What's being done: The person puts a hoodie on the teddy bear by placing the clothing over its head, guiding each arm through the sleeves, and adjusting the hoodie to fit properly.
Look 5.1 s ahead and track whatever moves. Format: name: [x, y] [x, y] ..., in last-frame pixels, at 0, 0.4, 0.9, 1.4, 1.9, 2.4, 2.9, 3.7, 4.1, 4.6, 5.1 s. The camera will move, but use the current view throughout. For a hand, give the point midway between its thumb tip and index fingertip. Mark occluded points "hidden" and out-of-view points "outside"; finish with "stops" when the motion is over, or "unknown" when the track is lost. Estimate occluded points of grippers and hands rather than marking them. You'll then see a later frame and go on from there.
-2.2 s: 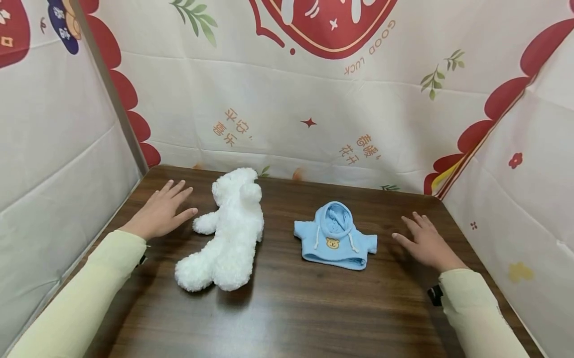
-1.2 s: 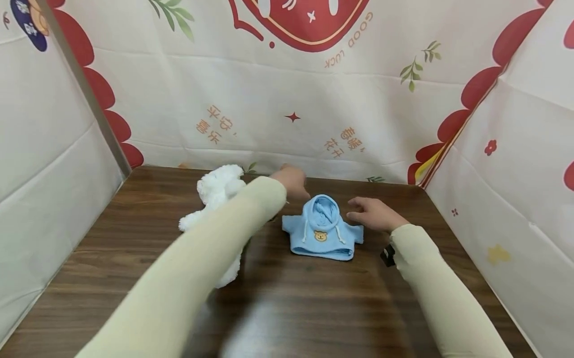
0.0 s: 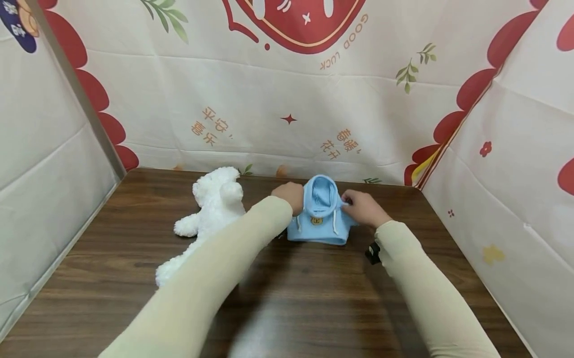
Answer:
white plush teddy bear: [212, 221] [212, 221] [212, 221] [212, 221] [221, 229] [233, 229] [258, 240] [278, 264] [277, 257] stops
small light blue hoodie: [319, 214] [316, 159] [231, 151] [181, 195] [218, 201] [230, 201] [257, 208] [273, 231] [272, 222] [272, 195] [276, 171]
left hand: [308, 203] [301, 153] [204, 146] [163, 190] [204, 206] [218, 207] [242, 214] [256, 233] [255, 214] [257, 183] [261, 162]
right hand: [352, 205] [354, 156] [276, 141] [222, 175] [258, 191] [270, 195] [294, 204] [311, 225] [312, 213] [313, 191] [314, 161]

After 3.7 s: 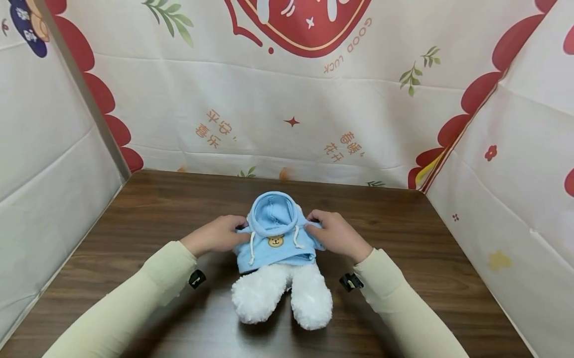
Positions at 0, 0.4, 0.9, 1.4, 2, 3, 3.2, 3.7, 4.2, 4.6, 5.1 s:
small light blue hoodie: [275, 234] [275, 225] [275, 198] [279, 174] [278, 182] [274, 189] stops
left hand: [258, 236] [258, 217] [260, 186] [264, 164] [266, 175] [261, 210] [259, 213] [261, 220] [264, 214] [272, 207] [284, 212]
right hand: [314, 228] [315, 216] [316, 194] [317, 164] [314, 177] [305, 211] [305, 212] [302, 206] stops

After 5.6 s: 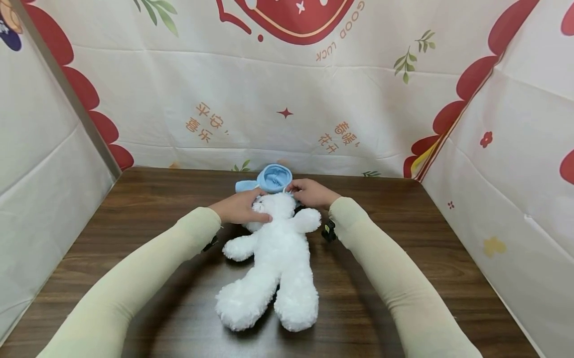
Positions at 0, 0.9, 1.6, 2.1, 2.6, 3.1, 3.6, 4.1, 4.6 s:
white plush teddy bear: [276, 254] [279, 252] [281, 253] [282, 256] [283, 255] [284, 255] [287, 249] stops
small light blue hoodie: [271, 183] [268, 186] [266, 188] [267, 189] [268, 190] [268, 190] [271, 191] [272, 191] [276, 196]
left hand: [280, 206] [257, 208] [259, 220] [259, 220] [261, 217] [266, 218] [264, 216] [269, 222] [267, 222]
right hand: [298, 193] [292, 203] [293, 207] [296, 206] [297, 207] [299, 206] [303, 203] [303, 202] [309, 209]

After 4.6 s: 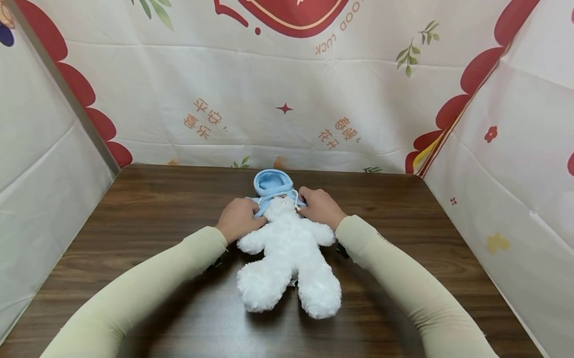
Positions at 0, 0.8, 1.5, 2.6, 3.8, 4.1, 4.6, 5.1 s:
small light blue hoodie: [275, 193] [278, 191] [278, 194] [283, 193] [280, 202] [281, 204] [277, 205] [284, 200]
left hand: [266, 219] [279, 216] [279, 224] [287, 215] [277, 227] [277, 232] [275, 237] [278, 227]
right hand: [309, 206] [306, 214] [302, 220] [309, 212] [314, 223] [310, 231] [310, 232] [315, 228]

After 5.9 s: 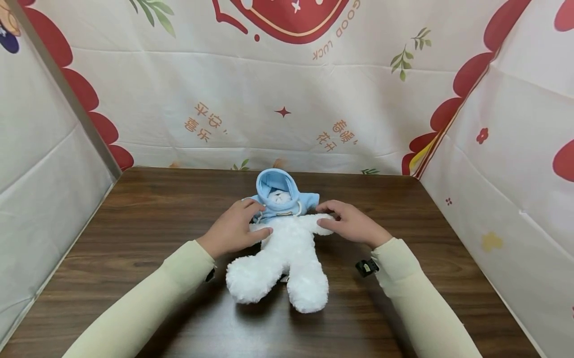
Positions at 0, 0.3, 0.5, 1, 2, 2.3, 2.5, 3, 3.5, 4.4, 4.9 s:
white plush teddy bear: [287, 245] [287, 244] [288, 244] [288, 244] [299, 236] [282, 232] [278, 232] [276, 240] [279, 239] [280, 239] [281, 233]
small light blue hoodie: [281, 200] [281, 200] [283, 199] [282, 196] [292, 182] [278, 187] [280, 186] [281, 190] [273, 191] [274, 191] [270, 185]
left hand: [278, 221] [279, 220] [286, 223] [292, 230] [296, 219] [253, 223] [267, 206] [284, 227] [294, 222] [287, 215] [285, 208]
right hand: [326, 216] [333, 220] [329, 230] [315, 241] [320, 215] [312, 216] [312, 212] [310, 211] [301, 200] [299, 204] [295, 197]

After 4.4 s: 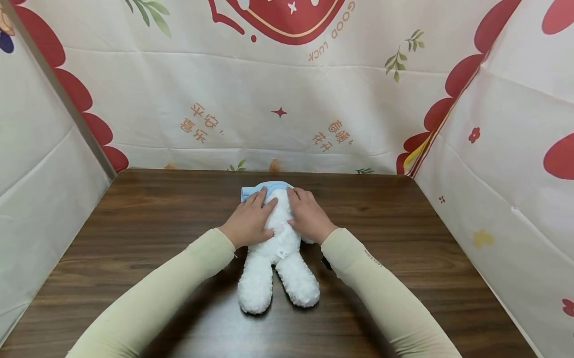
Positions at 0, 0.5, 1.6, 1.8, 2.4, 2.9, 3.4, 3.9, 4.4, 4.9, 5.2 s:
small light blue hoodie: [271, 191] [268, 186] [272, 189] [272, 191] [273, 196] [275, 203] [275, 202] [276, 205] stops
left hand: [284, 214] [282, 207] [278, 208] [279, 211] [274, 221] [270, 229] [273, 232] [269, 236] [271, 236] [279, 217] [279, 217]
right hand: [297, 204] [293, 196] [290, 205] [290, 209] [292, 219] [297, 227] [297, 232] [297, 235] [296, 234] [290, 215] [291, 216]

